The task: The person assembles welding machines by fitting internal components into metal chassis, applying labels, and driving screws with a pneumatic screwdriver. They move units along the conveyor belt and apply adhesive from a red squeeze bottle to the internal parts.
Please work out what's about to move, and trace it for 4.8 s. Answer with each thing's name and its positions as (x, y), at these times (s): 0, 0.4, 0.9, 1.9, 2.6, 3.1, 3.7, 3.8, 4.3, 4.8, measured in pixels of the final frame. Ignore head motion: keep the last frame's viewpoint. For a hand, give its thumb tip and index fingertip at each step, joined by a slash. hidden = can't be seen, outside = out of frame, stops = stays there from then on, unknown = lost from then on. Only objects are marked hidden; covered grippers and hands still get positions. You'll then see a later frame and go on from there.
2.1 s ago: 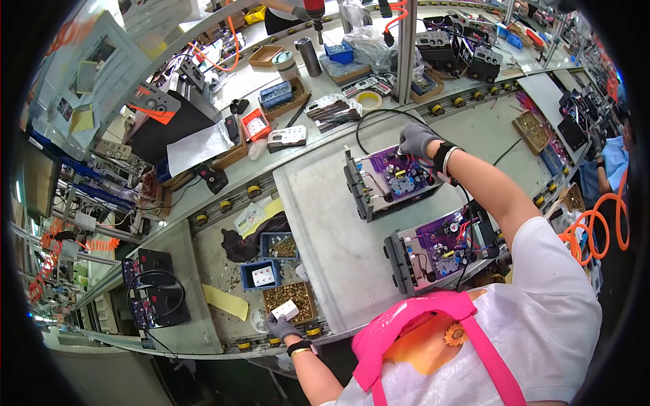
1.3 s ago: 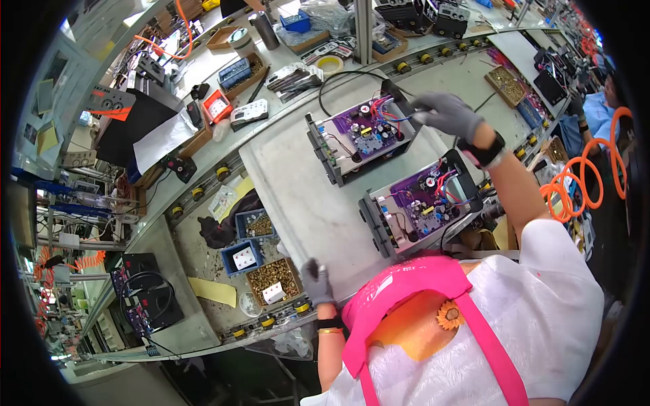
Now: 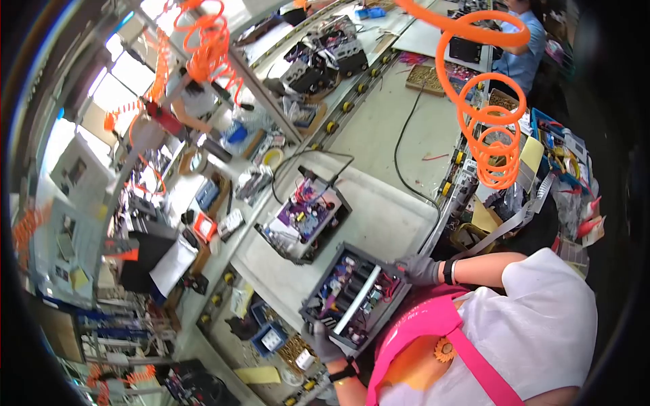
open welding machine chassis: (304, 216) (304, 216) (304, 216) (310, 240) (279, 250) stops
left hand: (320, 323)/(311, 316) (327, 321)/(307, 322) (325, 321)/(306, 323) (329, 328)/(308, 326) (325, 324)/(307, 325) (321, 317)/(329, 306) (346, 310)/(354, 294) (349, 310)/(354, 294) (337, 313)/(347, 300) (336, 314)/(347, 305)
right hand: (405, 276)/(396, 268) (332, 184)/(326, 169) (318, 180)/(326, 181) (348, 225)/(341, 212) (354, 239)/(344, 236) (336, 274)/(319, 264) (458, 226)/(456, 218) (479, 212)/(481, 202) (461, 198)/(467, 185) (456, 187)/(466, 179)

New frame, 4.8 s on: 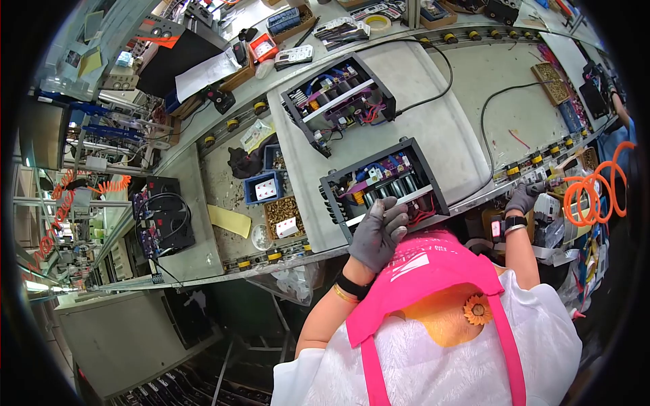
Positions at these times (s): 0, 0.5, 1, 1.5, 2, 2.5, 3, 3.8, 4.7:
pneumatic screwdriver: (534, 188) (521, 192) (304, 263) (286, 263) (270, 262) (260, 273) (303, 236) (296, 235) (257, 217)
left hand: (373, 202)/(390, 200) (364, 205)/(378, 208) (322, 231)/(343, 237) (321, 229)/(342, 241) (316, 228)/(334, 234) (317, 226)/(336, 235) (353, 236)/(335, 214) (353, 225)/(345, 211) (259, 237)/(254, 237)
right hand: (521, 180)/(532, 181) (516, 191)/(520, 142) (365, 256)/(353, 210) (342, 262)/(326, 223) (338, 260)/(318, 223) (331, 265)/(310, 233) (329, 235)/(313, 211) (319, 234)/(304, 218) (317, 207)/(303, 162)

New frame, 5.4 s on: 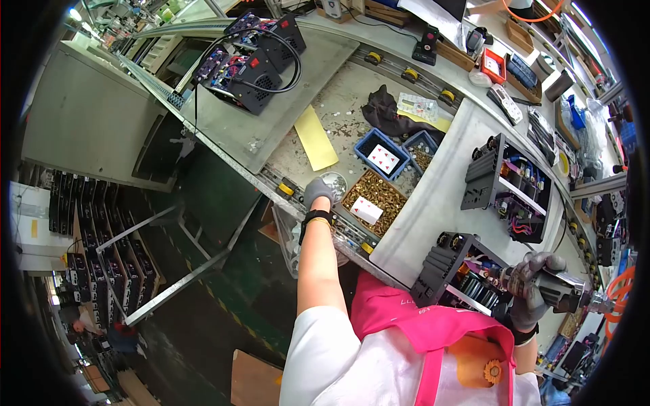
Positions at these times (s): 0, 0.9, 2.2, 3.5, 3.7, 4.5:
pneumatic screwdriver: (554, 289) (575, 301) (601, 237) (558, 168) (557, 162) (555, 161)
left hand: (328, 186)/(323, 186) (460, 244)/(463, 246) (471, 208)/(460, 178) (495, 184)/(498, 173) stops
right hand: (528, 290)/(549, 258) (546, 311)/(575, 269) (581, 224)/(599, 199) (532, 165)/(540, 143) (529, 162)/(537, 139) (526, 161)/(533, 136)

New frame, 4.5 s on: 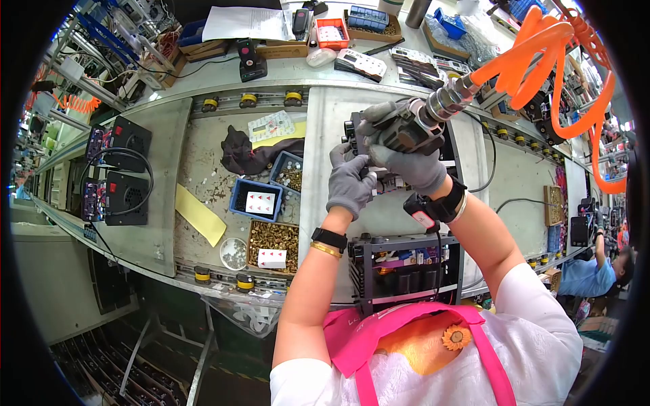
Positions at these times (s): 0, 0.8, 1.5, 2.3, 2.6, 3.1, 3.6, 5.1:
pneumatic screwdriver: (418, 125) (415, 124) (537, 320) hidden hidden hidden hidden hidden
red squeeze bottle: hidden hidden hidden (485, 386) (485, 386) (476, 386) (551, 357) (512, 187)
left hand: (372, 174)/(368, 161) (373, 173)/(369, 157) (347, 307)/(345, 289) unknown
right hand: (373, 151)/(370, 114) (379, 152)/(376, 115) (530, 315)/(538, 307) (515, 326)/(523, 324) (487, 382)/(489, 384) (471, 380)/(478, 385) (520, 352)/(540, 340) (502, 194)/(519, 173)

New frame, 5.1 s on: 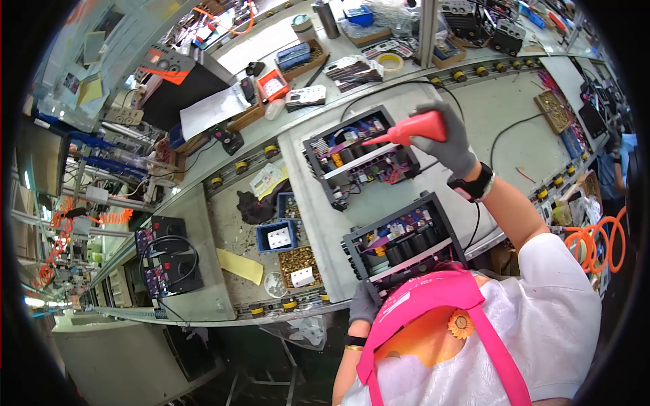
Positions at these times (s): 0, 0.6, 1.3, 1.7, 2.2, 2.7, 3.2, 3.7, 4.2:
open welding machine chassis: (361, 155) (361, 155) (361, 155) (361, 155) (361, 155) (360, 153) (360, 153) (350, 140) (347, 140)
red squeeze bottle: (416, 129) (433, 153) (429, 161) (383, 180) (386, 187) (365, 183) (362, 188) (381, 164) (352, 163)
left hand: (385, 291)/(372, 285) (373, 287)/(367, 283) (383, 291)/(370, 284) (384, 292)/(372, 281) (324, 227)/(305, 213) (343, 208)/(329, 192) (343, 207)/(330, 194) (307, 161)/(320, 175) (298, 157)/(313, 161)
right hand: (412, 141)/(418, 113) (430, 160)/(435, 137) (424, 172)/(428, 145) (384, 187)/(378, 172) (389, 192)/(379, 179) (371, 193)/(362, 170) (367, 199)/(355, 178) (384, 178)/(380, 148) (359, 166)/(353, 141)

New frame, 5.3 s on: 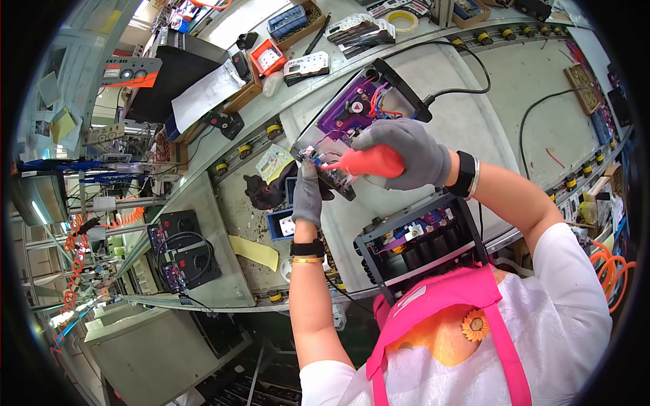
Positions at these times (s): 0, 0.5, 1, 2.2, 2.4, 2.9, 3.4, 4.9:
open welding machine chassis: (357, 124) (357, 123) (357, 124) (333, 108) stops
red squeeze bottle: (370, 162) (370, 169) (352, 171) (353, 156) (350, 158) (424, 175) (406, 290) (512, 267)
left hand: (305, 161)/(321, 163) (307, 161)/(322, 166) (307, 162)/(321, 162) (371, 281)/(370, 271) (382, 293)/(380, 278) (392, 312)/(384, 279) (402, 300)/(390, 279) (386, 295)/(376, 270)
right hand: (378, 175)/(364, 148) (379, 180)/(363, 155) (371, 181)/(344, 164) (358, 160)/(342, 149) (356, 162)/(340, 153) (424, 193)/(420, 152) (415, 294)/(402, 294) (504, 272)/(525, 255)

